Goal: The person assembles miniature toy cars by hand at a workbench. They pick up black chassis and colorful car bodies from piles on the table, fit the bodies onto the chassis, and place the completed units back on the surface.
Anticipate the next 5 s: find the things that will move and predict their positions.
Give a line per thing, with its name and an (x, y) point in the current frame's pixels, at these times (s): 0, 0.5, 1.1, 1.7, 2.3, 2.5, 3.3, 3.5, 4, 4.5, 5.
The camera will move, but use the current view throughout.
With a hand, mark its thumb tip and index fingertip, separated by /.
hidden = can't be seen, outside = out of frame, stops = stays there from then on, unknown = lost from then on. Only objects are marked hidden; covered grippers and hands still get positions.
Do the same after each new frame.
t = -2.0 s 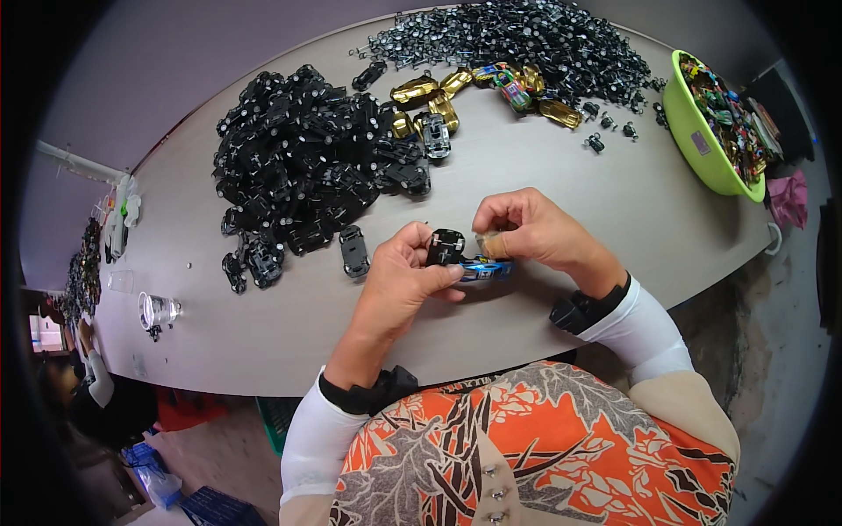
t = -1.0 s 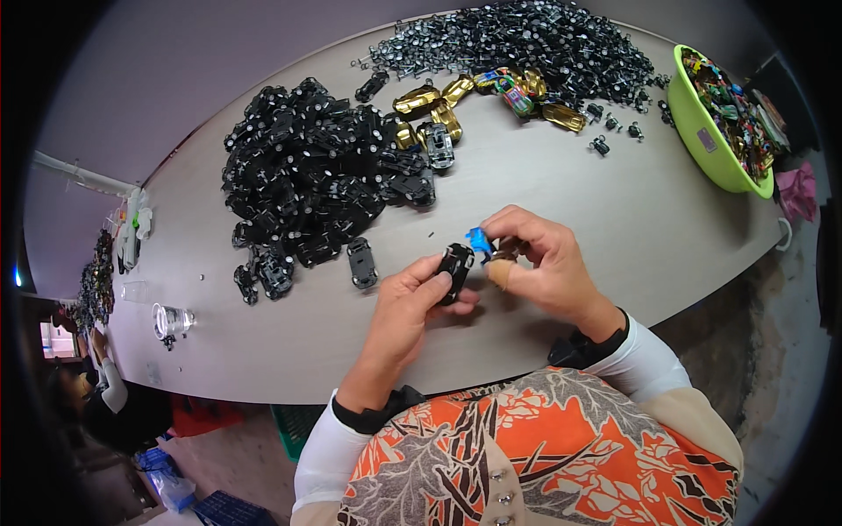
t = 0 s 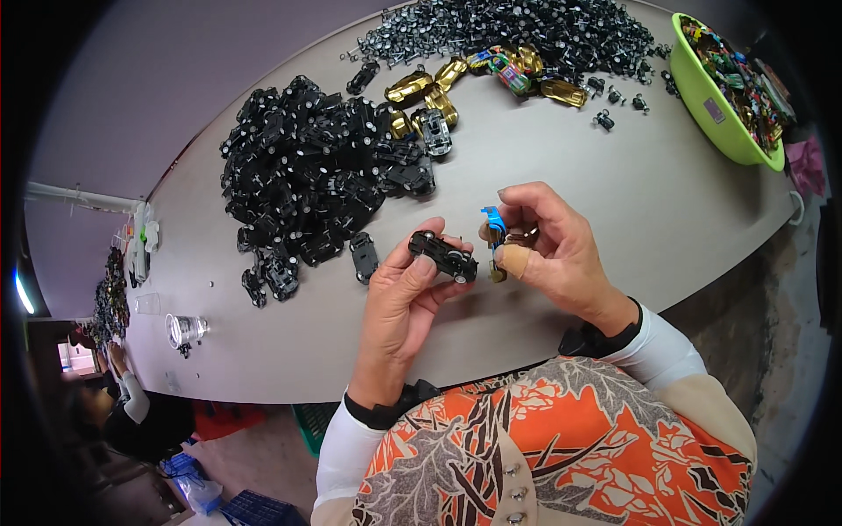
black toy car chassis: (443, 255) (453, 262) (457, 266) (465, 278) (464, 295) (465, 295) (460, 303) (459, 314) (433, 350) hidden hidden
blue toy car body: (495, 237) (484, 242) (466, 265) (473, 271) hidden hidden hidden hidden hidden hidden hidden
green and red toy car body: (513, 78) (513, 78) (513, 78) (513, 78) (513, 78) (513, 78) (513, 78) (513, 78) (513, 78) (491, 69) (496, 127)
small metal hand tool: (517, 238) (511, 251) (491, 275) (497, 269) (489, 291) (487, 289) (476, 298) (481, 309) hidden hidden hidden
left hand: (428, 257)/(438, 222) (442, 266)/(449, 225) (466, 287)/(459, 241) (466, 295)/(471, 260) (481, 312)/(479, 302) (478, 307)/(479, 296) (463, 310)/(472, 296) (468, 319)/(476, 308) (435, 359)/(436, 344) (342, 415)/(337, 399) (384, 260)/(363, 238)
right hand: (499, 255)/(495, 202) (494, 265)/(491, 213) (480, 281)/(461, 252) (486, 280)/(486, 264) (496, 292)/(489, 285) (491, 288)/(488, 281) (484, 295)/(477, 292) (484, 308)/(477, 305) (468, 319)/(447, 315) (507, 81)/(502, 65) (503, 135)/(500, 121)

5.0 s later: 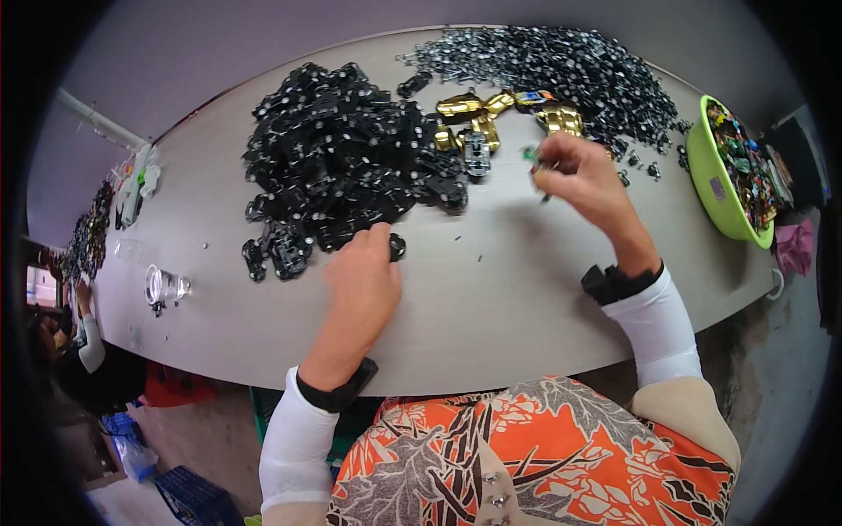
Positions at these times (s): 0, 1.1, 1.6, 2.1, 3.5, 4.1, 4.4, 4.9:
black toy car chassis: (393, 247) (471, 283) (473, 288) (474, 284) (467, 318) (467, 308) (457, 305) (418, 311)
green and red toy car body: (537, 164) (504, 271) (486, 275) (482, 283) (490, 306) (456, 303) (439, 301) (413, 298)
small metal hand tool: hidden (523, 277) (508, 287) (505, 297) (501, 317) (497, 306) (499, 299) (450, 299)
left hand: (400, 262)/(384, 236) (464, 285)/(470, 247) (473, 296)/(471, 250) (474, 306)/(475, 263) (480, 330)/(485, 314) (470, 321)/(474, 307) (455, 310)/(449, 285) (427, 321)/(431, 299)
right hand: (540, 173)/(540, 160) (503, 287)/(509, 253) (495, 297)/(496, 262) (492, 304)/(485, 278) (506, 319)/(511, 322) (501, 307)/(503, 308) (505, 298)/(501, 297) (457, 300)/(454, 292)

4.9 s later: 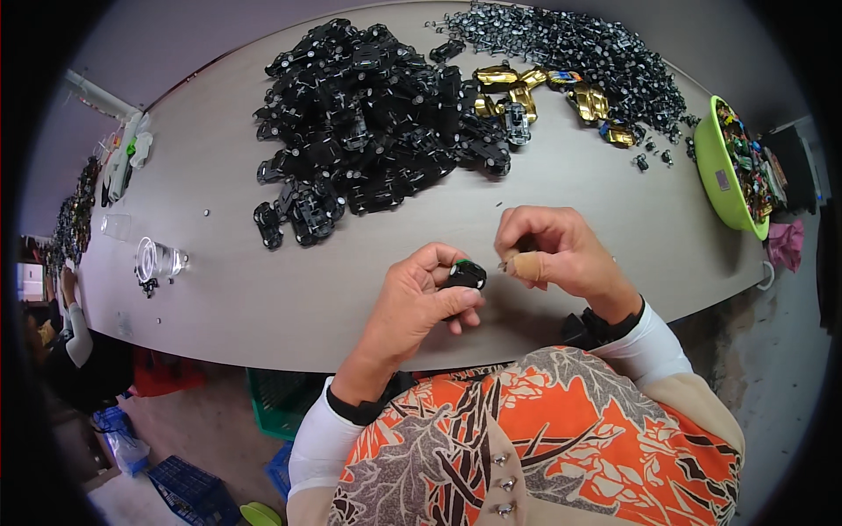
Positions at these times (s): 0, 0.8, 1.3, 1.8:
black toy car chassis: (464, 277) (436, 341) hidden hidden
green and red toy car body: (463, 263) (441, 331) hidden hidden
small metal hand tool: (505, 264) (495, 306) (542, 250) (574, 207)
green patterned toy car body: hidden hidden (598, 129) (547, 219)
left hand: (474, 288)/(474, 265) (452, 351)/(449, 333) (336, 413)/(324, 391) (464, 163)/(482, 147)
right hand: (513, 264)/(509, 257) (504, 306)/(487, 297) (608, 144)/(604, 143) (574, 211)/(577, 204)

